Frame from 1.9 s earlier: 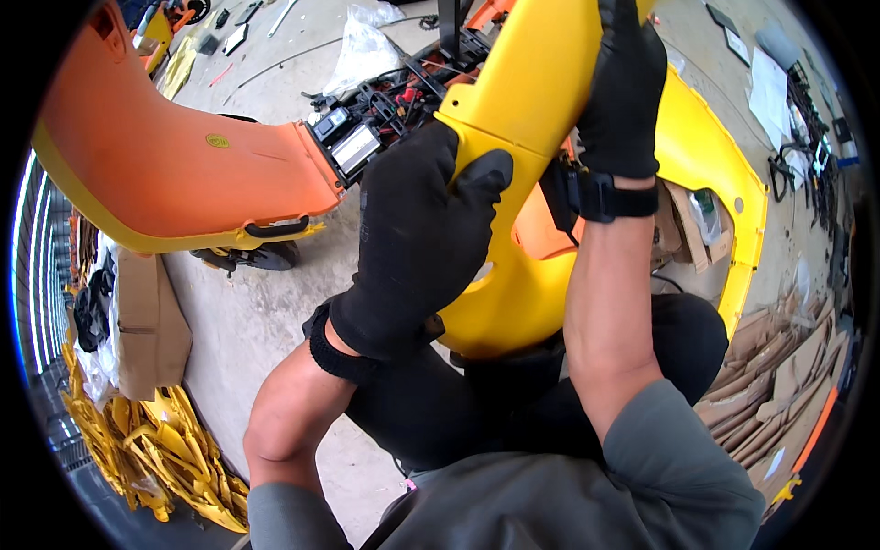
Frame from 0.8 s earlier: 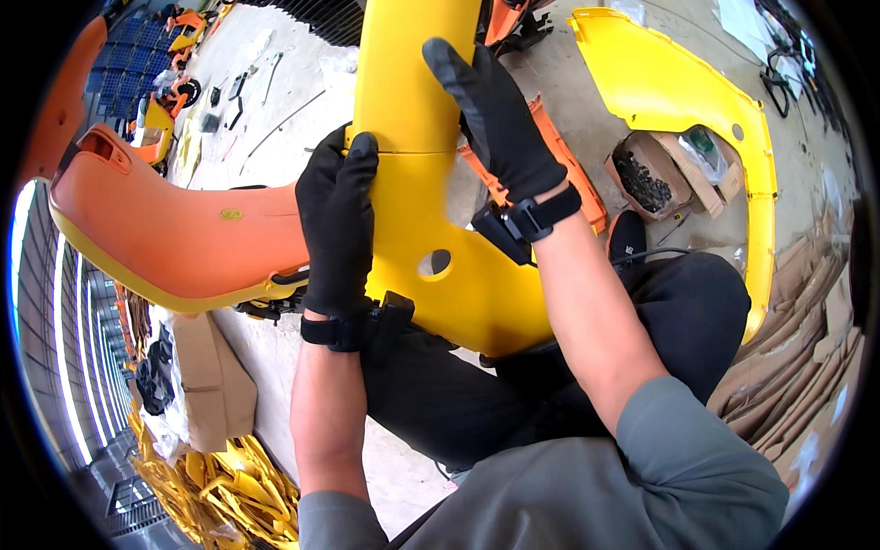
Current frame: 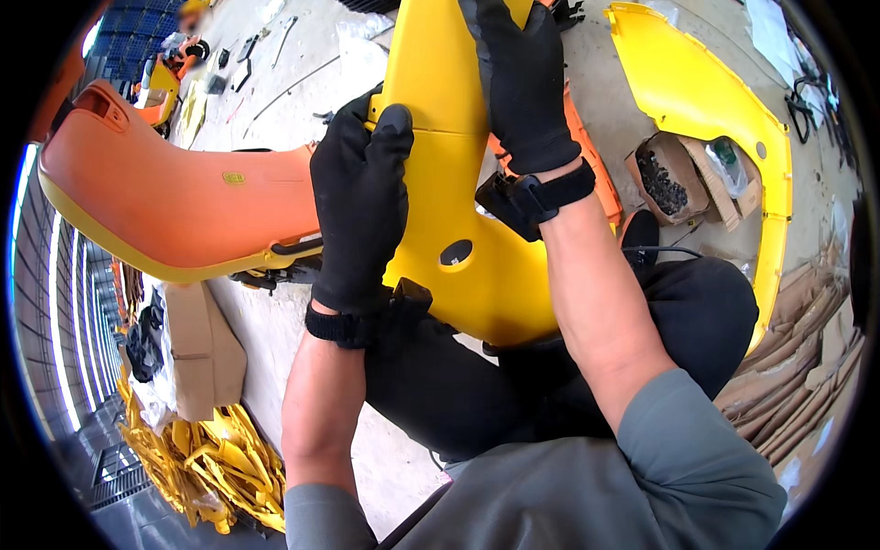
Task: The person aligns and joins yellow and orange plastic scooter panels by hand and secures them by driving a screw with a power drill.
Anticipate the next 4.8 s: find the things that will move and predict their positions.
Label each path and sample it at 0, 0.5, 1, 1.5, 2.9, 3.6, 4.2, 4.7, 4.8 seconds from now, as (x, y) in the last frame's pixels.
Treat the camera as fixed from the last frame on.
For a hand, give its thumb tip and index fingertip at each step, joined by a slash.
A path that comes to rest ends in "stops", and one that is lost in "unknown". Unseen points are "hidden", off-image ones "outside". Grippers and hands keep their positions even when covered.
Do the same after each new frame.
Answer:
yellow plastic scooter panel: (443, 135) (455, 140) (454, 123) (462, 121) (443, 128) (400, 140) (370, 136) (390, 115) (387, 106)
left hand: (401, 107)/(399, 102) (410, 108)/(411, 108) (451, 138)/(432, 150) (469, 145)/(436, 169) (420, 89)/(406, 99) (306, 93)/(290, 62) (311, 127)/(294, 87) (335, 88)/(326, 58) (317, 86)/(316, 64)
right hand: outside outside outside (492, 25)/outside outside (508, 145)/(457, 80) (487, 115)/(443, 89) (488, 114)/(453, 91) (482, 108)/(441, 84)

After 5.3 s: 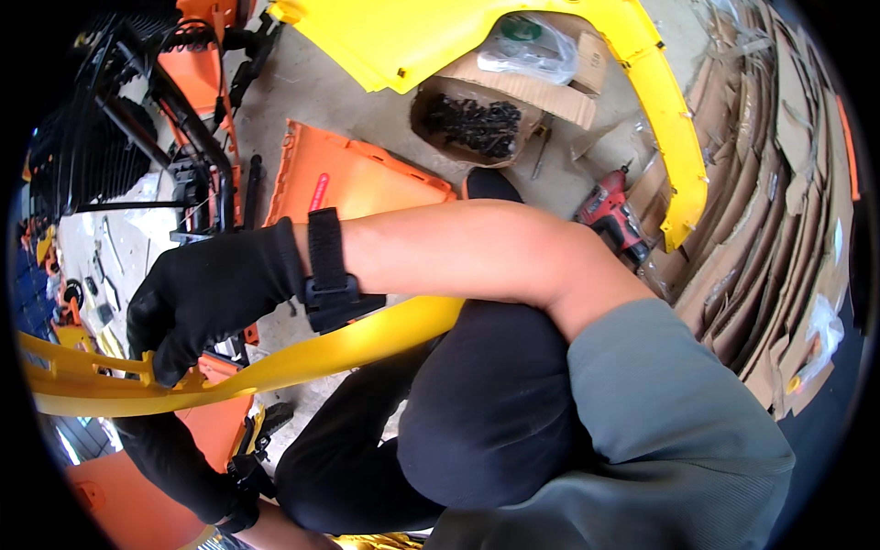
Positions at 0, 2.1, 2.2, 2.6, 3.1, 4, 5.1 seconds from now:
yellow plastic scooter panel: (154, 397) (180, 390) (180, 391) (178, 396) (180, 376) (129, 405) (161, 404)
left hand: (127, 416)/(120, 382) (138, 405)/(119, 382) (138, 403)/(119, 380) (134, 410)/(117, 386) (130, 401)/(108, 366) (122, 394)/(101, 378) (127, 419)/(118, 375)
right hand: (170, 390)/(155, 361) (467, 103)/(459, 106) (461, 99)/(449, 105) (413, 130)/(384, 133) (361, 178)/(350, 185) (157, 340)/(153, 306) (165, 360)/(157, 332)

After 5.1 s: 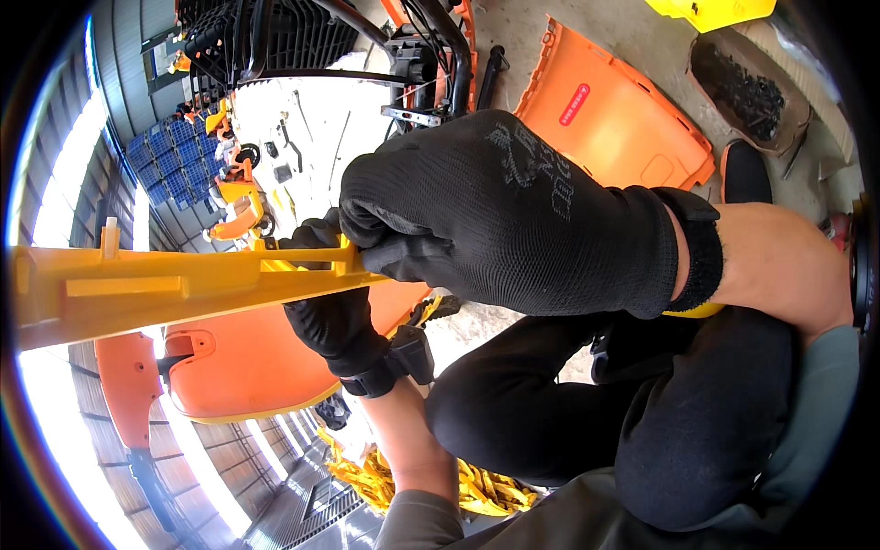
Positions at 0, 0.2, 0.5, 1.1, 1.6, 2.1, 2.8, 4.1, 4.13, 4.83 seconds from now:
yellow plastic scooter panel: (337, 279) (344, 272) (354, 272) (361, 269) (365, 271) (373, 264) (383, 254) (376, 235) (378, 235) (373, 219)
red cordless power drill: (839, 234) (839, 234) (839, 234) (839, 234) (839, 234) (839, 234) hidden hidden hidden (589, 132)
left hand: (285, 289)/(290, 240) (294, 278)/(292, 229) (294, 277)/(301, 230) (298, 271)/(306, 231) (297, 289)/(303, 228) (293, 280)/(294, 221) (283, 262)/(289, 223) (298, 249)/(319, 208) (298, 247)/(318, 205) (298, 227)/(303, 192)
right hand: (381, 252)/(380, 217) (390, 248)/(387, 214) (397, 251)/(389, 218) (401, 248)/(396, 212) (396, 245)/(408, 234) (406, 242)/(406, 232) (666, 84)/(645, 64) (827, 273)/(829, 180) (831, 266)/(826, 159) (635, 180)/(556, 186)

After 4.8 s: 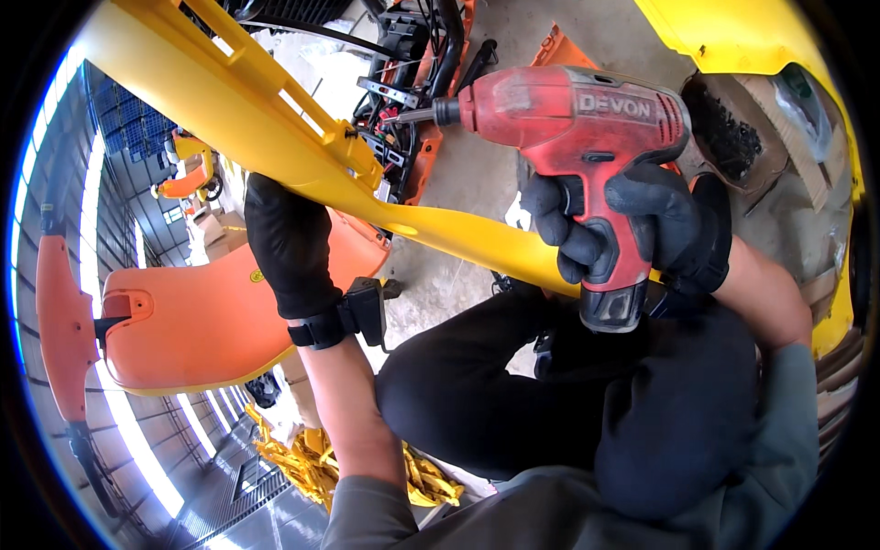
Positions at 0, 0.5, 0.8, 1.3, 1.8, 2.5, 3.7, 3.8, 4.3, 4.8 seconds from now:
red cordless power drill: (584, 131) (572, 136) (563, 135) (563, 136) (564, 137) (572, 145) (576, 147) (575, 148) (580, 151) (585, 156)
left hand: (258, 183)/(269, 146) (256, 176)/(270, 144) (257, 175)/(265, 144) (238, 181)/(261, 145) (252, 174)/(265, 141) (255, 179)/(269, 146) (258, 174)/(272, 142) (254, 173)/(271, 141) (250, 175)/(271, 137) (260, 174)/(274, 139)
right hand: (624, 181)/(538, 177) (601, 186)/(518, 190) (596, 185)/(511, 190) (592, 187)/(511, 185) (596, 192)/(511, 194) (597, 222)/(510, 185) (605, 217)/(520, 196) (596, 235)/(521, 212) (595, 236)/(522, 187) (601, 243)/(530, 210)

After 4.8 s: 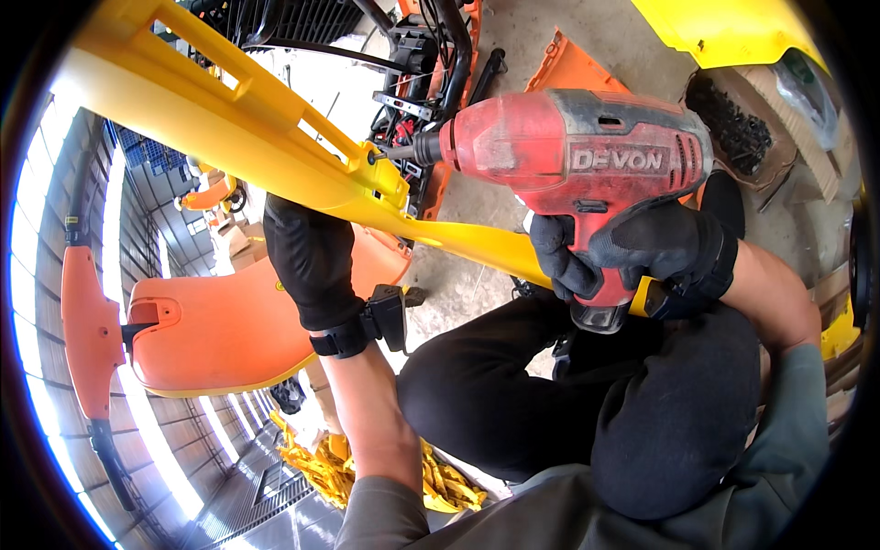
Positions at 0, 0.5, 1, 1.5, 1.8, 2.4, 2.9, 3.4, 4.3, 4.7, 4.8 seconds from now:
yellow plastic scooter panel: (357, 203) (368, 192) (255, 241) (263, 256) (280, 267) (568, 273) (585, 268) (594, 279) (677, 258) (700, 241) (710, 242)
red cordless power drill: (586, 162) (628, 156) (713, 163) (638, 165) (629, 182) (646, 181) stops
left hand: (283, 193)/(294, 160) (288, 191)/(302, 150) (191, 245)/(215, 216) (248, 277)/(245, 262) (314, 295)/(283, 297) (565, 278)/(516, 266) (530, 271)/(526, 266) (582, 294)/(546, 281) (666, 281)/(635, 269) (684, 268)/(676, 244) (697, 271)/(685, 244)
right hand: (597, 247)/(532, 218) (672, 238)/(573, 172) (715, 223)/(651, 150) (668, 180)/(665, 153) (663, 200)/(651, 161) (657, 294)/(661, 249) (663, 263)/(664, 231) (642, 287)/(655, 248) (704, 277)/(729, 255) (722, 266)/(727, 229) (729, 264)/(740, 232)

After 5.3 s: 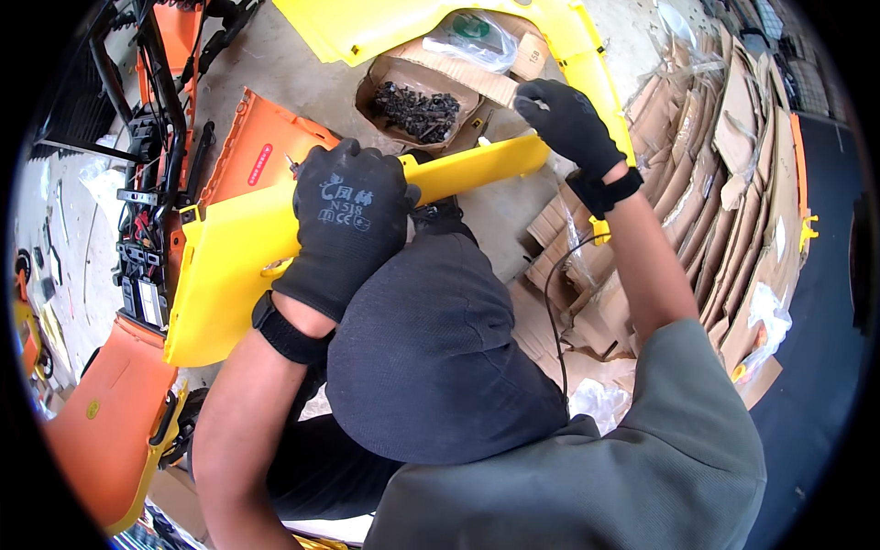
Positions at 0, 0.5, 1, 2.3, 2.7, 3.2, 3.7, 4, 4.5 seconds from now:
yellow plastic scooter panel: (417, 179) (422, 183) (418, 187) (326, 226) (331, 214) (319, 227) (425, 187) (407, 187) (279, 232)
left hand: (410, 197)/(386, 189) (416, 200)/(390, 190) (414, 204)/(387, 194) (425, 213)/(405, 204) (424, 213)/(406, 203) (422, 212)/(401, 205) (410, 208)/(388, 197) stops
right hand: (524, 101)/(525, 94) (551, 138)/(546, 137) (487, 105)/(483, 101) (404, 117)/(405, 113) (399, 121)/(398, 119) (394, 112)/(396, 108) (435, 133)/(424, 122) (436, 181)/(432, 162) (430, 179)/(431, 160)

